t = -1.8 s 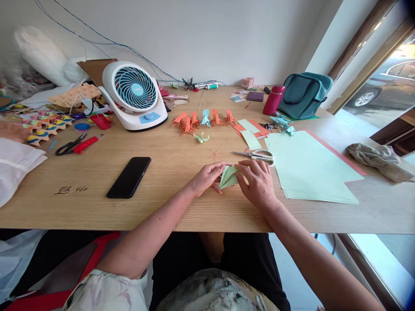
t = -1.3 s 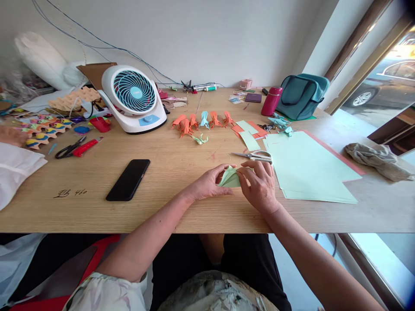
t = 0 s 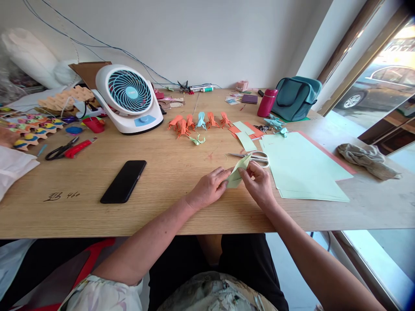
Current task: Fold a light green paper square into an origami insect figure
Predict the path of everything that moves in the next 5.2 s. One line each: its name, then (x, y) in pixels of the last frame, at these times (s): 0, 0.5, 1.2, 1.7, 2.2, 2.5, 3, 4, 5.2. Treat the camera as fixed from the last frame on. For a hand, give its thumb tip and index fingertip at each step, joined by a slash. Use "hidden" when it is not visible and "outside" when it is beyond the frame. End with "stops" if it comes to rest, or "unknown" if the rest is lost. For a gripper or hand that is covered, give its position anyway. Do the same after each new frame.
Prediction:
light green folded origami paper: (237, 174) (233, 180) (231, 184) (232, 182) (232, 187) (234, 193) (233, 190) (234, 186) (227, 181)
left hand: (225, 182)/(238, 172) (228, 169)/(236, 173) (237, 178)/(242, 175) (235, 178)/(236, 178) (236, 181)/(237, 180) (238, 183)/(241, 184) (238, 185)/(240, 186) (234, 175)/(233, 173) (232, 172)/(235, 177)
right hand: (240, 169)/(249, 178) (238, 172)/(242, 177) (237, 175)/(238, 180) (240, 175)/(235, 177) (236, 177)/(236, 177) (237, 176)/(241, 182) (240, 174)/(240, 176) (240, 174)/(238, 174) (234, 185)/(224, 180)

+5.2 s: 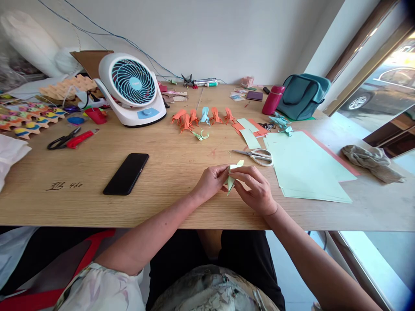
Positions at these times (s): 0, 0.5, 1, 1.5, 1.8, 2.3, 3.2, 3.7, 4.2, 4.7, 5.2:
light green folded origami paper: (231, 177) (232, 173) (233, 179) (236, 173) (236, 171) (238, 170) (237, 171) (237, 171) (237, 172) (236, 174) (235, 176)
left hand: (237, 169)/(239, 174) (237, 176)/(242, 168) (233, 177)/(234, 174) (230, 170)/(229, 168) (227, 167)/(228, 163) (227, 166)/(228, 165) (225, 166)/(229, 166) (227, 168)/(229, 168) (230, 169)/(228, 170) (233, 173)/(233, 172) (234, 173)/(235, 172)
right hand: (238, 181)/(229, 176) (241, 179)/(230, 173) (238, 175)/(238, 175) (247, 171)/(248, 174) (249, 170)/(249, 173) (249, 168)/(250, 172) (248, 170)/(249, 174) (246, 170)/(249, 175) (245, 170)/(247, 175) (243, 172)/(245, 177) (241, 173)/(242, 177)

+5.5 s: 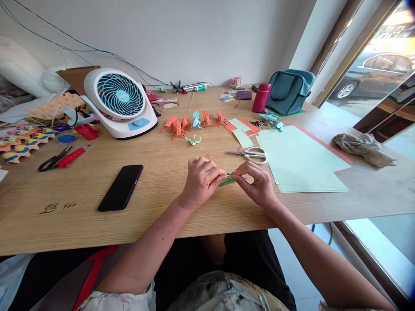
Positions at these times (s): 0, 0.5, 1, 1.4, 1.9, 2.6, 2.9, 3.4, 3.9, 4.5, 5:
light green folded origami paper: (228, 179) (233, 172) (229, 176) (228, 176) (231, 176) (229, 169) (218, 163) (215, 162) (214, 162) (217, 161) (228, 172)
left hand: (228, 176)/(224, 176) (213, 165)/(212, 168) (226, 173)/(224, 170) (224, 170)/(226, 169) (224, 170)/(228, 173) (227, 182)/(230, 179) (227, 176)/(224, 174) (229, 172)/(223, 172) (230, 171)/(224, 170) (231, 171)/(226, 172) (229, 173)/(232, 167)
right hand: (235, 175)/(236, 180) (243, 170)/(245, 175) (239, 175)/(241, 178) (240, 176)/(239, 178) (243, 172)/(240, 172) (241, 176)/(235, 172) (238, 173)/(236, 169) (228, 178)/(233, 179) (230, 173)/(231, 177) (234, 174)/(235, 178) (239, 175)/(241, 179)

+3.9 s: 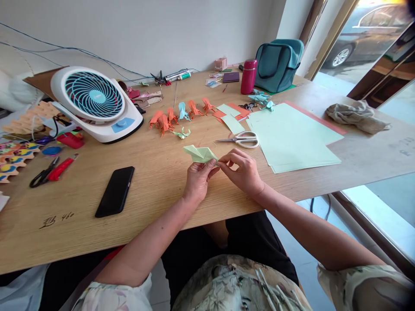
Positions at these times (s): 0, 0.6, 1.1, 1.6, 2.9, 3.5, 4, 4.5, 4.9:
light green folded origami paper: (202, 155) (204, 153) (217, 162) (212, 166) (211, 161) (211, 165) (211, 166) (211, 166) (217, 156)
right hand: (219, 163)/(221, 167) (224, 163)/(224, 167) (229, 163)/(231, 167) (222, 163)/(222, 165) (219, 161)/(219, 159) (217, 164)/(219, 166) (217, 164)/(218, 166) (220, 160)/(223, 165) (220, 162)/(216, 164)

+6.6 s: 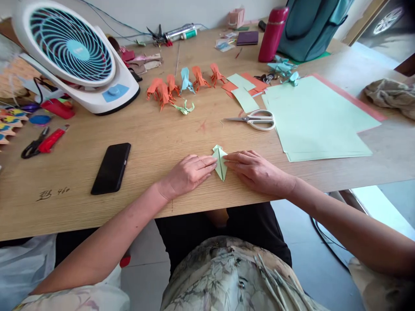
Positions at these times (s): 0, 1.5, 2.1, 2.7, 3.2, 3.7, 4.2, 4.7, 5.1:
left hand: (210, 174)/(220, 168) (214, 212)/(223, 172) (213, 192)/(221, 171) (236, 137)/(245, 127) (236, 140)/(239, 120) (229, 131)/(228, 116) (227, 133)/(230, 116) (227, 143)/(228, 126) (234, 146)/(234, 129)
right hand: (236, 171)/(223, 168) (239, 186)/(228, 180) (231, 195)/(224, 180) (232, 190)/(223, 181) (232, 192)/(224, 187) (233, 193)/(219, 181) (233, 194)/(219, 181) (232, 194)/(221, 184) (232, 193)/(224, 189)

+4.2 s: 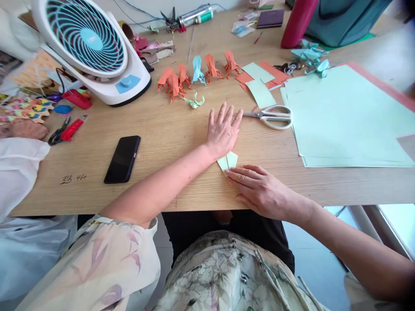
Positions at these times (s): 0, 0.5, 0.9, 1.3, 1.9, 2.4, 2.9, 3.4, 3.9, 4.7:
light green folded origami paper: (228, 161) (231, 166) (230, 165) (230, 164) (229, 162) (226, 163) (222, 168) (224, 166) (226, 164) (226, 160)
left hand: (237, 130)/(243, 111) (237, 141)/(239, 122) (244, 144)/(245, 125) (243, 143)/(249, 125) (228, 129)/(236, 119) (222, 133)/(231, 133) (225, 142)/(232, 144) (218, 163)/(228, 160) (224, 160)/(225, 160) (221, 163)/(225, 159)
right hand: (238, 195)/(225, 181) (237, 196)/(227, 184) (237, 195)/(229, 189) (237, 195)/(228, 189) (248, 158)/(232, 148) (239, 159)/(227, 157) (235, 160)/(229, 161) (236, 162)/(228, 162) (236, 156)/(231, 160) (236, 153)/(232, 157)

